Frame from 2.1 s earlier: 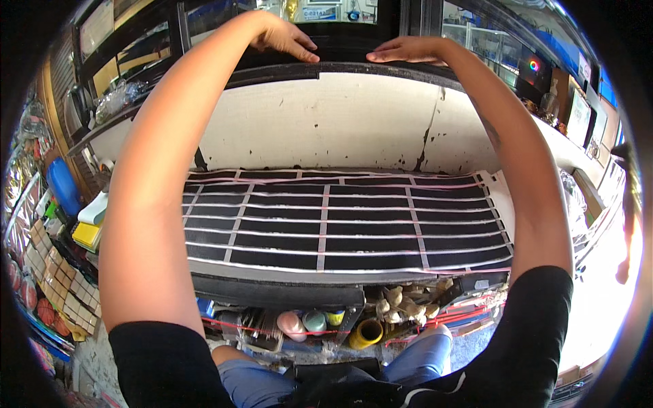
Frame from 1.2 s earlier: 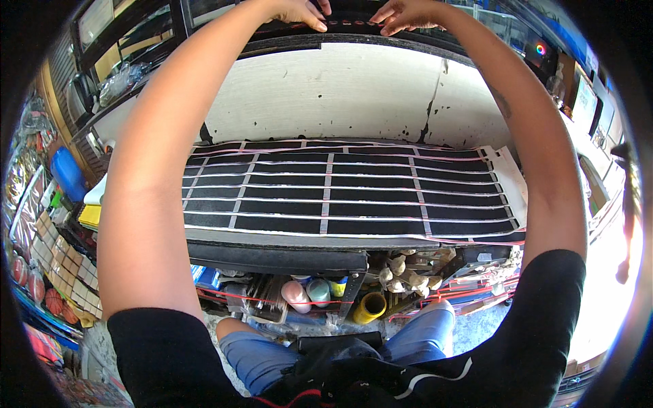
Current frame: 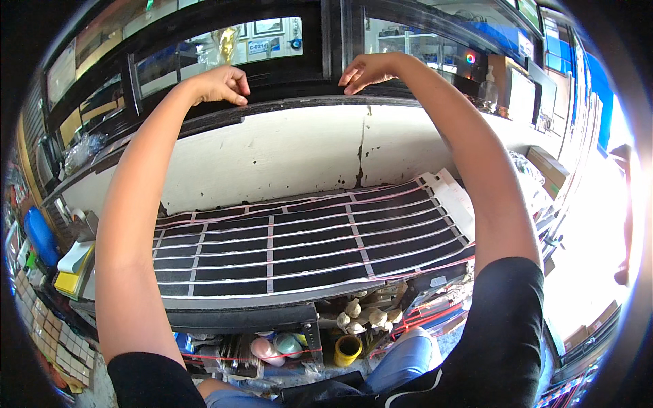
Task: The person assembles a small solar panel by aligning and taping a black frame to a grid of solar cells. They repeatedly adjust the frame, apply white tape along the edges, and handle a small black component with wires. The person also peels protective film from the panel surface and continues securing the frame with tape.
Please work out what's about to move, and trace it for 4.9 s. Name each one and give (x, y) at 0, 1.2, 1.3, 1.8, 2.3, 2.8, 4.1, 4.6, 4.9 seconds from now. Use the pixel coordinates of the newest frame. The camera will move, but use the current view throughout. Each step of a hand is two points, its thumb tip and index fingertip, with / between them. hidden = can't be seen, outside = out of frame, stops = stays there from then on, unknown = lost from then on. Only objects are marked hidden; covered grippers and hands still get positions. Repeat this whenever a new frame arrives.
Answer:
white sheet with black strips: (270, 253) (270, 253) (270, 253) (270, 253) (270, 253) (270, 253) (277, 271) stops
long loose black strip: (294, 86) (301, 85) (297, 87) (264, 93) hidden hidden hidden hidden hidden
strip of white tape: (444, 212) (444, 212) (444, 212) (444, 212) (444, 212) (444, 212) (442, 240) (441, 246) (444, 234)
left hand: (244, 105)/(244, 95) (193, 116)/(195, 99) (189, 117)/(189, 99) (124, 130)/(131, 121) (246, 248)/(246, 223) (333, 230)/(329, 224) (423, 214)/(422, 210) (429, 224)/(427, 224) (412, 203)/(409, 197)
right hand: (348, 98)/(345, 85) (409, 96)/(404, 84) (411, 95)/(405, 84) (415, 94)/(409, 85) (431, 194)/(431, 181) (422, 207)/(421, 198) (427, 206)/(428, 207) (427, 201)/(429, 197) (426, 216)/(426, 200)

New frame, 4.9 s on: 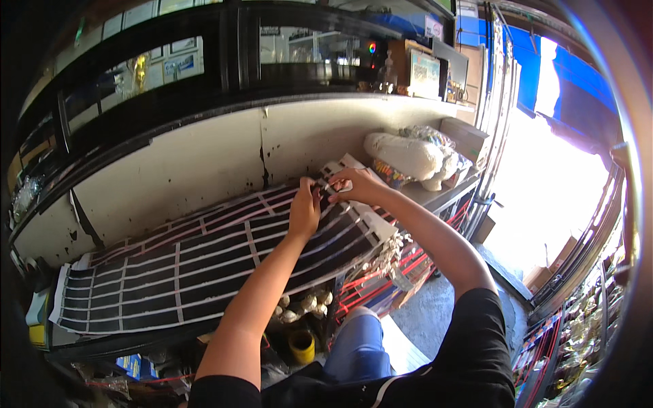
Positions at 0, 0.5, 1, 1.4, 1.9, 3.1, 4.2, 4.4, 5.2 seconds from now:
strip of white tape: (350, 211) (354, 222) (353, 217) (357, 219) (361, 202) (333, 219) (410, 232) (395, 237) (387, 244)
left hand: (316, 190)/(313, 185) (320, 192)/(323, 187) (317, 175)/(307, 162) (214, 236)/(208, 216) (186, 254)/(183, 237) (306, 220)/(301, 205) (309, 218)/(312, 201) (321, 273)/(331, 257) (321, 316)/(327, 308)
right hand: (331, 199)/(330, 185) (331, 207)/(332, 202) (336, 193)/(331, 188) (343, 184)/(338, 190) (352, 158)/(344, 164) (331, 200)/(324, 196) (412, 239)/(412, 233) (390, 239)/(397, 234) (385, 244)/(392, 248)

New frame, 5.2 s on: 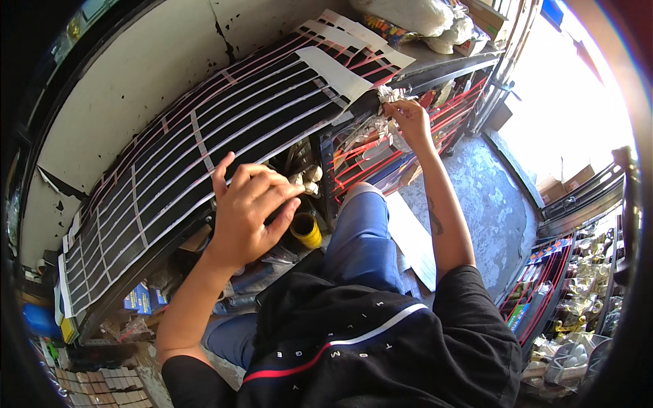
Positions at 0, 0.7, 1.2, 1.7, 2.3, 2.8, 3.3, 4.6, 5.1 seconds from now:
white sheet with black strips: (158, 178) (158, 178) (158, 178) (158, 178) (154, 190) (142, 202) (143, 201) (166, 178) (171, 180)
left hand: (296, 201)/(303, 190) (314, 92)/(306, 80) (313, 91)/(305, 83) (317, 95)/(308, 81) (312, 84)/(299, 73) (291, 77)/(290, 70) (290, 77)/(288, 70) (188, 158)/(166, 137) (191, 160)/(168, 133)
right hand: (385, 107)/(395, 113) (412, 80)/(414, 95) (386, 99)/(386, 109) (391, 109)/(402, 117) (326, 93)/(318, 69) (324, 93)/(324, 81) (326, 93)/(327, 80) (385, 75)/(378, 66) (454, 104)/(445, 98)

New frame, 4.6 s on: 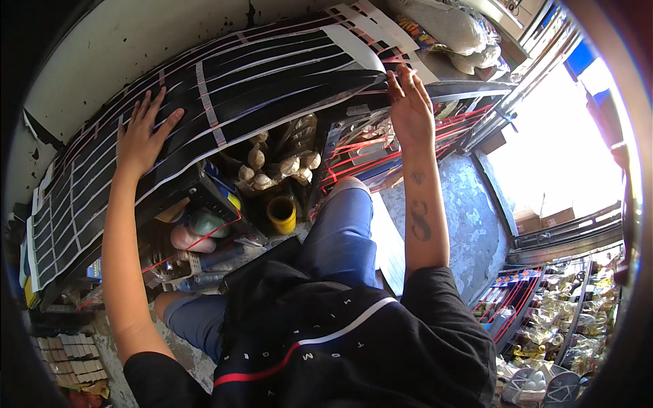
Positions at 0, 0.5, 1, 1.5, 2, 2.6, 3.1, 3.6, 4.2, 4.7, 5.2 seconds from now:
white sheet with black strips: (153, 138) (156, 140) (154, 144) (134, 154) (134, 154) (134, 151) (130, 153) (135, 154) (137, 157) (131, 148) (138, 140)
strip of white tape: (209, 105) (209, 105) (209, 105) (209, 105) (209, 105) (209, 105) (209, 105) (209, 105) (214, 107) (202, 92) (288, 125)
left hand: (179, 119)/(160, 91) (182, 121)/(163, 88) (176, 119)/(165, 92) (211, 73)/(198, 72) (213, 72)/(199, 68) (210, 68)/(197, 67) (210, 62)/(199, 55) (222, 75)/(189, 48) (110, 143)/(107, 129) (104, 143)/(97, 130) (101, 146)/(93, 130)
right hand: (411, 79)/(406, 68) (465, 124)/(458, 116) (413, 105)/(424, 95) (325, 63)/(316, 49) (216, 56)/(218, 60) (208, 60)/(218, 53) (200, 50)/(205, 52) (216, 37)/(210, 38) (212, 68)/(205, 67) (263, 54)/(252, 53) (362, 121)/(356, 112)

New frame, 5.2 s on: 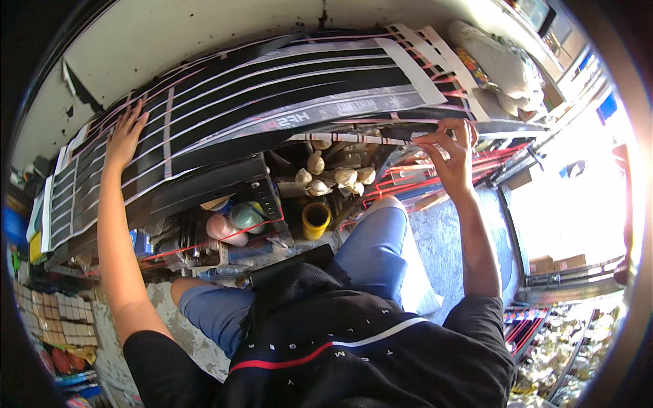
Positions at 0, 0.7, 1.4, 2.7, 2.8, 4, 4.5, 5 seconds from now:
white sheet with black strips: (189, 120) (218, 102) (187, 125) (187, 125) (187, 125) (198, 124) (197, 121) (216, 108)
strip of white tape: (352, 138) (453, 177) hidden hidden hidden hidden hidden hidden
strip of white tape: (167, 133) (167, 133) (167, 133) (167, 133) (162, 135) (136, 137) (213, 150) hidden
left hand: (146, 118)/(139, 100) (137, 121)/(135, 107) (144, 120)/(140, 105) (171, 91)/(163, 89) (174, 90)/(163, 86) (105, 149)/(100, 139) (105, 149)/(97, 138) (95, 156)/(92, 142)
right hand: (422, 148)/(418, 139) (504, 201)/(514, 197) (453, 136)/(464, 124) (185, 82)/(184, 77) (189, 85)/(185, 78) (218, 84)/(207, 83) (329, 120)/(309, 113) (480, 187)/(484, 184)

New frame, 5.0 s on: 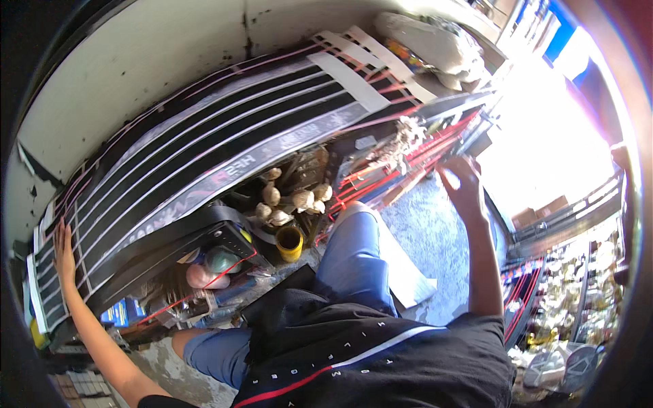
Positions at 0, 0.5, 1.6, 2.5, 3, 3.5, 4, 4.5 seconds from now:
white sheet with black strips: (168, 158) (165, 163) (165, 163) (162, 172) (158, 175) (170, 177) (168, 176) (148, 181)
strip of white tape: (77, 250) (77, 250) (77, 250) (77, 250) (77, 250) (77, 250) (83, 257) (79, 276)
left hand: (67, 231)/(61, 217) (70, 224)/(64, 215) (81, 206)/(76, 204) (80, 199)/(69, 200) (72, 198)/(67, 200) (83, 198)/(65, 193) (67, 213)/(56, 220) (68, 213)/(57, 221)
right hand: (439, 171)/(442, 167) (417, 131)/(429, 123) (88, 180)/(93, 176) (77, 187)/(84, 183) (72, 188)/(74, 183) (83, 160)/(82, 163) (85, 198)/(81, 201) (124, 207)/(114, 217)

